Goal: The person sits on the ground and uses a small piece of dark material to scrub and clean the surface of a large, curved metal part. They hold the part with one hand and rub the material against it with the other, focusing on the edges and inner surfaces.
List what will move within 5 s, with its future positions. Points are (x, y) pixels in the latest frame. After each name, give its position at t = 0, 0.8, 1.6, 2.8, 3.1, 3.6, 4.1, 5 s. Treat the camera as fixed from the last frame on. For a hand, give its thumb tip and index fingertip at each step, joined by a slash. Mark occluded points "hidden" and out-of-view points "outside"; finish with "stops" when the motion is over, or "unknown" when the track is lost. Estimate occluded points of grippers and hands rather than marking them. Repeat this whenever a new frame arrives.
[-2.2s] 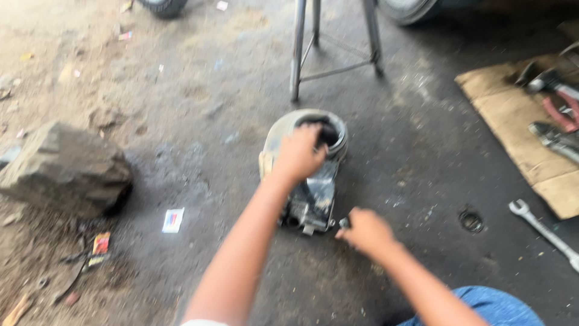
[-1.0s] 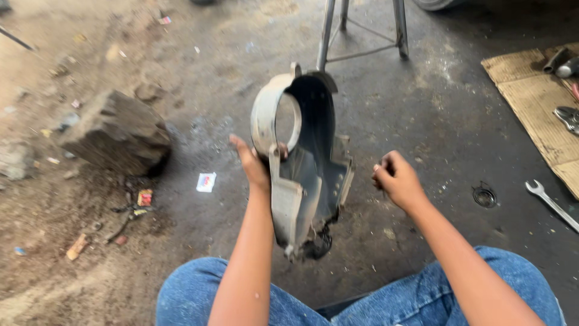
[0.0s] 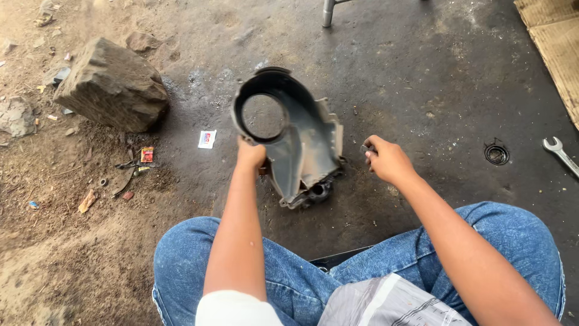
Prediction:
large curved gray metal cover: (289, 138) (311, 102) (310, 98) (316, 89) (317, 88) (318, 88) (319, 87) (315, 68)
small dark scraper piece: (371, 150) (347, 163) (339, 168) (339, 162) (341, 161) (337, 161) (338, 161) (361, 138)
left hand: (266, 146)/(244, 135) (283, 114)/(259, 86) (285, 108)/(263, 84) (290, 107)/(269, 84) (291, 105)/(271, 82) (293, 106)/(274, 82) (292, 105)/(273, 81) (304, 105)/(272, 80)
right hand: (370, 156)/(369, 152) (344, 165)/(346, 162) (342, 167)/(345, 169) (339, 164)/(343, 164) (339, 163)/(343, 160) (338, 163)/(338, 158) (338, 163)/(338, 157) (364, 140)/(371, 133)

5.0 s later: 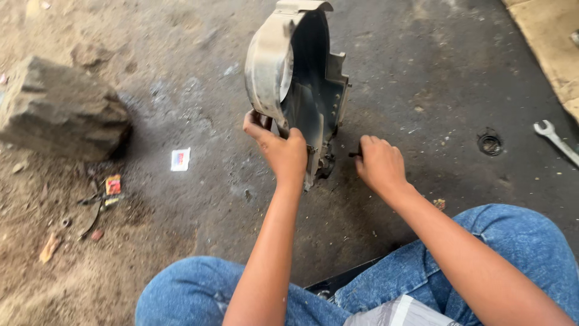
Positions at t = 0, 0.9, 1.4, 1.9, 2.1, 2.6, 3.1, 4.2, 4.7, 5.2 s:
large curved gray metal cover: (299, 89) (307, 87) (322, 89) (328, 87) (322, 86) (329, 88) (330, 87) (327, 88) (327, 87) (322, 87)
small dark scraper piece: (356, 154) (341, 163) (345, 168) (343, 164) (338, 163) (340, 165) (343, 162) (339, 168) (338, 168) (340, 174)
left hand: (291, 130)/(251, 107) (313, 125)/(266, 91) (331, 129)/(281, 92) (332, 129)/(286, 90) (326, 128)/(282, 88) (331, 128)/(285, 88) (330, 126)/(284, 87) (329, 126)/(284, 84) (326, 126)/(282, 86) (320, 127)/(277, 86)
right hand: (360, 157)/(366, 148) (351, 166)/(347, 162) (343, 168)/(343, 165) (342, 168)/(340, 164) (342, 169)/(338, 165) (340, 168)/(337, 164) (342, 167)/(340, 163) (341, 170)/(338, 164) (339, 170)/(337, 165) (334, 179)/(334, 175)

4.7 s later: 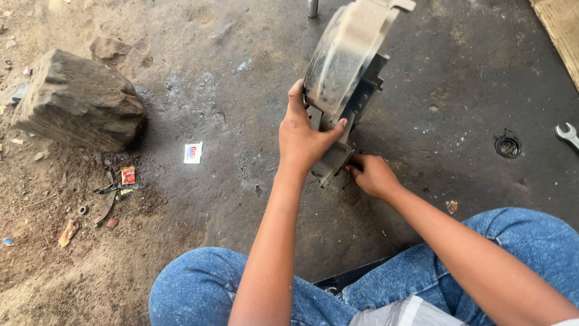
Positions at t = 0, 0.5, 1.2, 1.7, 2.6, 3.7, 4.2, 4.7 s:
large curved gray metal cover: (347, 81) (342, 81) (336, 80) (340, 82) (340, 84) (335, 86) (329, 85) (325, 85)
small dark scraper piece: (352, 164) (353, 171) (369, 155) (374, 145) (375, 152) (386, 126) (356, 148) (353, 152)
left hand: (345, 121)/(302, 79) (339, 122)/(297, 79) (332, 120)/(291, 79) (332, 121)/(294, 80) (329, 122)/(293, 79) (325, 123)/(292, 81) (327, 120)/(287, 81) (327, 117)/(286, 81)
right hand: (353, 166)/(351, 162) (347, 175)/(346, 172) (363, 160)/(365, 160) (359, 153)/(379, 150) (374, 158)/(381, 142) (387, 135)/(387, 125) (360, 148)/(360, 152) (353, 163)/(359, 160)

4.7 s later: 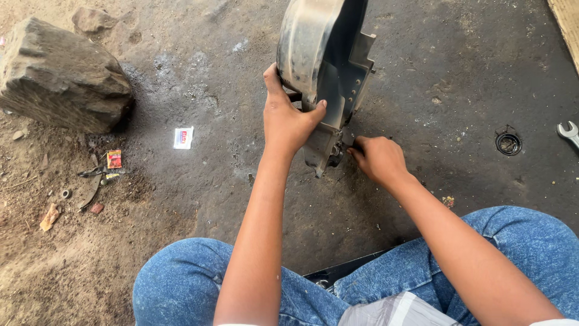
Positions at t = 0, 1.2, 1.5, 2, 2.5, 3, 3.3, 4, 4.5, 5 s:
large curved gray metal cover: (323, 68) (315, 67) (315, 70) (332, 70) (359, 69) (348, 71) stops
small dark scraper piece: (350, 140) (354, 170) (357, 143) (345, 142) (343, 142) (341, 146) (342, 151) (336, 157) stops
left hand: (324, 103)/(281, 63) (323, 99)/(270, 64) (320, 100)/(270, 62) (295, 107)/(268, 57) (306, 109)/(289, 58) (306, 109)/(281, 58) stops
right hand: (349, 152)/(355, 150) (354, 162)/(358, 155) (355, 142)/(357, 136) (353, 148)/(354, 145) (348, 149)/(343, 145) (345, 154)/(344, 152) (342, 156)/(345, 150) (338, 153)/(342, 164) stops

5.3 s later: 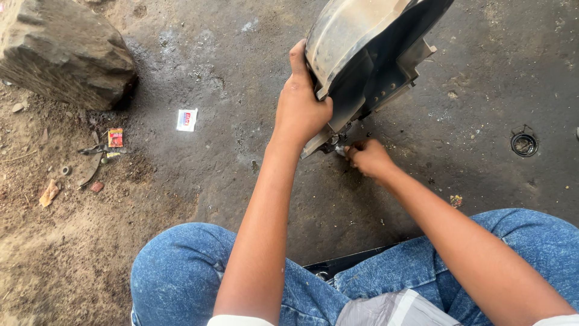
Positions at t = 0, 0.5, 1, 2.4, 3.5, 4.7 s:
small dark scraper piece: (343, 151) (342, 150) (343, 145) (359, 128) (383, 122) (387, 120)
left hand: (321, 95)/(299, 39) (321, 96)/(302, 39) (322, 96)/(305, 41) (321, 96)/(298, 43) (314, 95)/(286, 42) (318, 95)/(290, 43)
right hand: (346, 147)/(348, 156) (346, 146)/(349, 155) (346, 145)/(349, 146) (365, 121)/(361, 121) (384, 126)/(384, 119) (394, 132)/(383, 119)

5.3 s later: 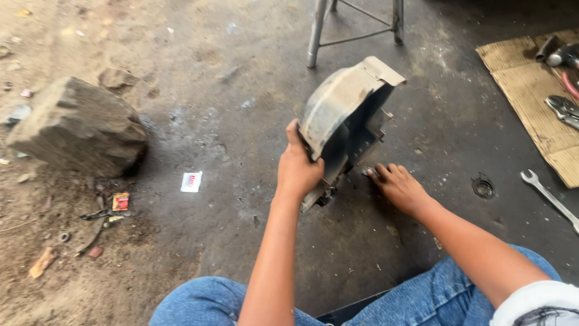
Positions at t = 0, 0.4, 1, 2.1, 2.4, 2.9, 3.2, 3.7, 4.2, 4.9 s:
small dark scraper piece: (370, 172) (374, 173) (382, 173) (374, 177) (376, 176) (374, 177) (376, 175) (379, 174) stops
right hand: (386, 183)/(370, 169) (388, 187)/(376, 170) (391, 180)/(380, 174) (368, 186)/(371, 184) (368, 184)/(377, 172) (374, 166)/(372, 185) (377, 161)/(371, 184) (379, 158)/(376, 184) (380, 160)/(385, 189) (375, 176)/(380, 167)

